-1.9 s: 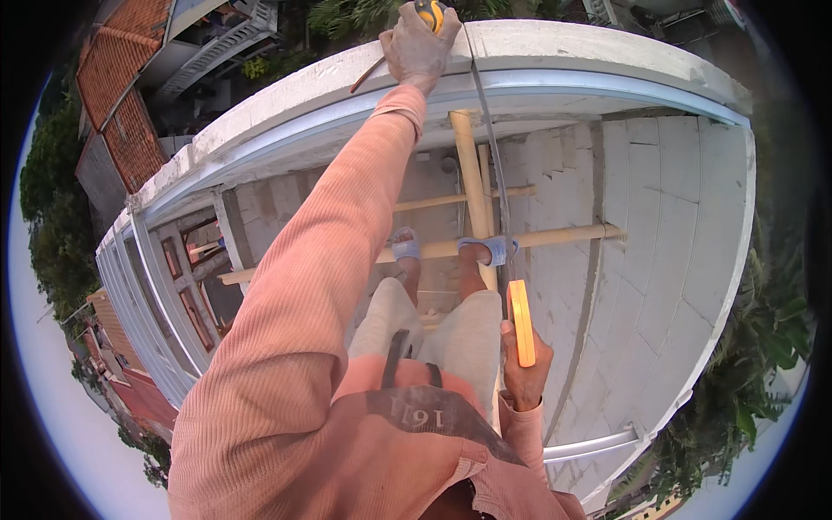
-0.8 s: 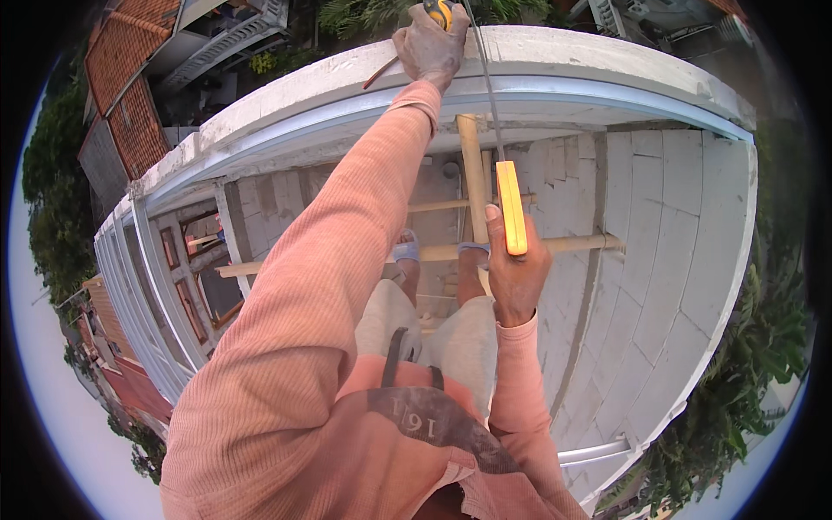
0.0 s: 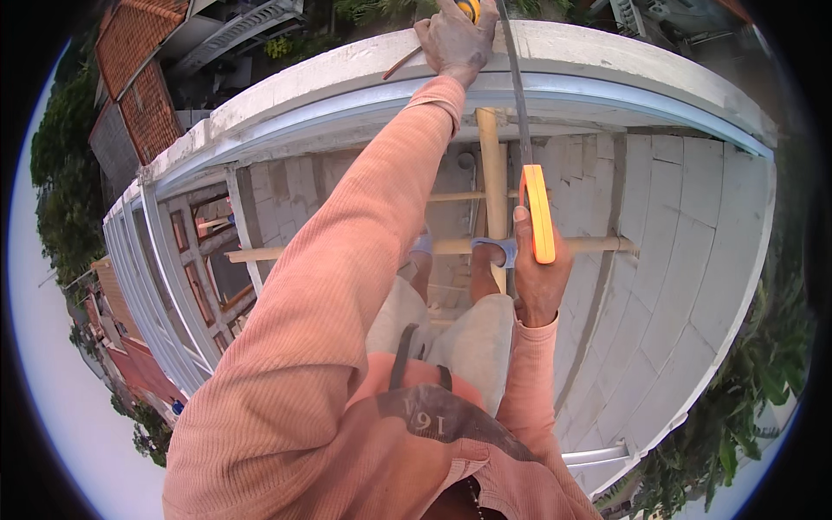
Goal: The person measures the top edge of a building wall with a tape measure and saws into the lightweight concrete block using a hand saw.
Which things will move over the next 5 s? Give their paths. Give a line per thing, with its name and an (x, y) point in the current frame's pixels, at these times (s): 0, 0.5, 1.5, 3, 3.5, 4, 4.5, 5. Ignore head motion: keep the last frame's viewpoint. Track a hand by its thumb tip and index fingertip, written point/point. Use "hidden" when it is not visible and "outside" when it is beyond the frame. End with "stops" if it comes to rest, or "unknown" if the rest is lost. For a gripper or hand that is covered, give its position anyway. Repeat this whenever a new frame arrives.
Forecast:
hand saw with yellow-orange handle: (528, 159) (525, 179) (526, 181) (524, 176) (525, 161) (523, 169) (524, 173) (518, 183)
right hand: (518, 225)/(517, 233) (517, 244)/(517, 250) (519, 242)/(520, 259) (516, 237)/(517, 251) (519, 219)/(520, 237) (519, 223)/(520, 240) (518, 225)/(518, 236) (513, 233)/(514, 245)

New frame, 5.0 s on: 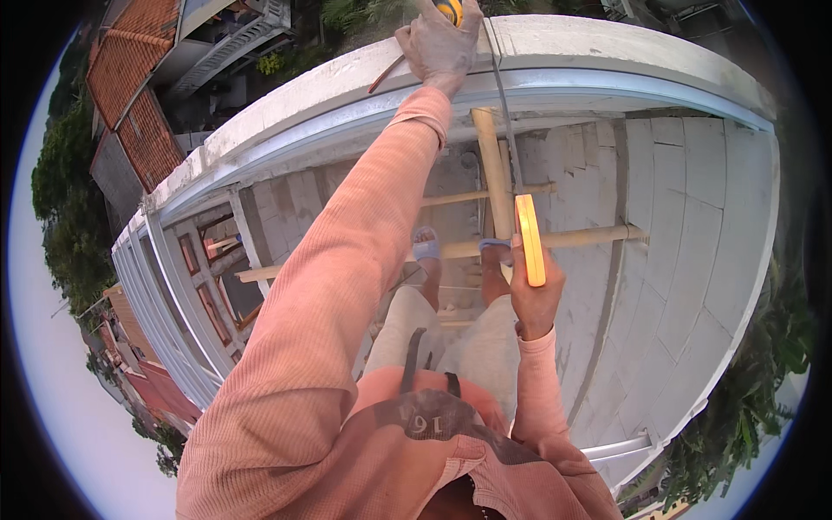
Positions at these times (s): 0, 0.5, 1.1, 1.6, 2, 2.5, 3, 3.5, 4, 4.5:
hand saw with yellow-orange handle: (520, 186) (522, 198) (522, 146) (520, 145) (529, 262) (551, 182) (545, 172) (544, 161) (539, 150) (543, 139)
right hand: (519, 238)/(521, 250) (520, 248)/(523, 251) (513, 197)/(518, 216) (513, 197)/(516, 202) (518, 333)/(521, 339) (543, 248)/(544, 256) (535, 240)/(536, 246) (537, 231)/(538, 236) (533, 220)/(534, 225) (535, 205)/(536, 222)

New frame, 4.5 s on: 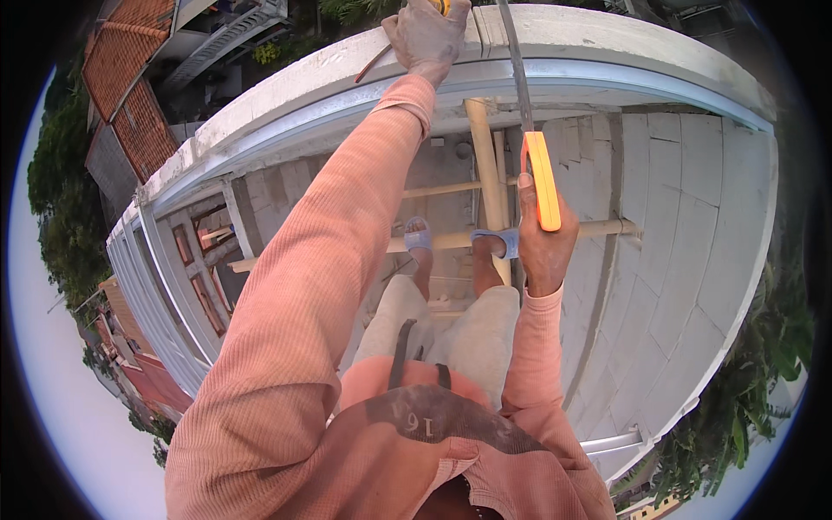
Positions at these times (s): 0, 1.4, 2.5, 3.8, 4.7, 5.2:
hand saw with yellow-orange handle: (529, 129) (529, 211) (529, 152) (519, 202) (529, 128) (530, 126)
yellow and black tape measure: (439, 5) outside outside (418, 2) (439, 2) (442, 6)
right hand: (520, 196)/(521, 213) (521, 277)/(522, 284) (521, 216)/(523, 221) (516, 271)/(519, 267) (524, 181)/(528, 201) (528, 186)/(531, 205)

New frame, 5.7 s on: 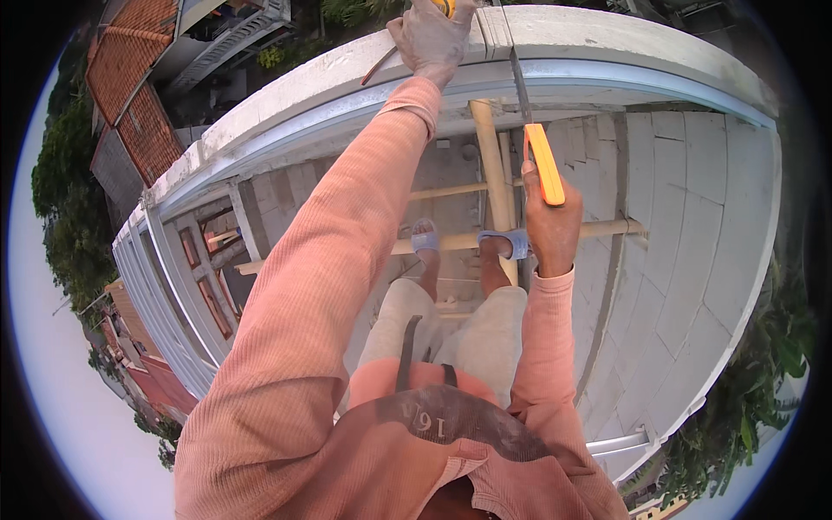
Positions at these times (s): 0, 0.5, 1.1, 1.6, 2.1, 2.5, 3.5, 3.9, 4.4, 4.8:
hand saw with yellow-orange handle: (530, 123) (524, 116) (532, 210) (525, 167) (528, 153) (527, 147) (532, 226) (528, 234) (527, 227) (518, 145)
right hand: (524, 176)/(527, 191) (526, 169)/(529, 186) (522, 282)/(524, 290) (517, 232)/(519, 245) (522, 213)/(526, 224) (524, 207)/(527, 217) (521, 293)/(522, 297) (515, 300)/(518, 304) (518, 289)/(520, 289) (513, 214)/(513, 226)

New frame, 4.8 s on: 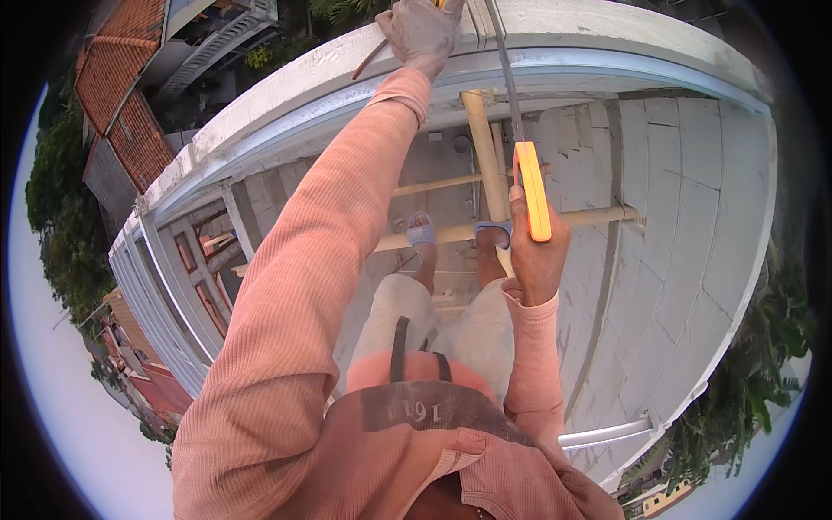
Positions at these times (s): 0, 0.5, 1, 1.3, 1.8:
hand saw with yellow-orange handle: (520, 136) (521, 129) (521, 124) (530, 195) (527, 210)
right hand: (516, 206)/(517, 218) (515, 199)/(517, 213) (517, 188)/(520, 206) (525, 256)/(525, 259) (524, 268)/(523, 265)

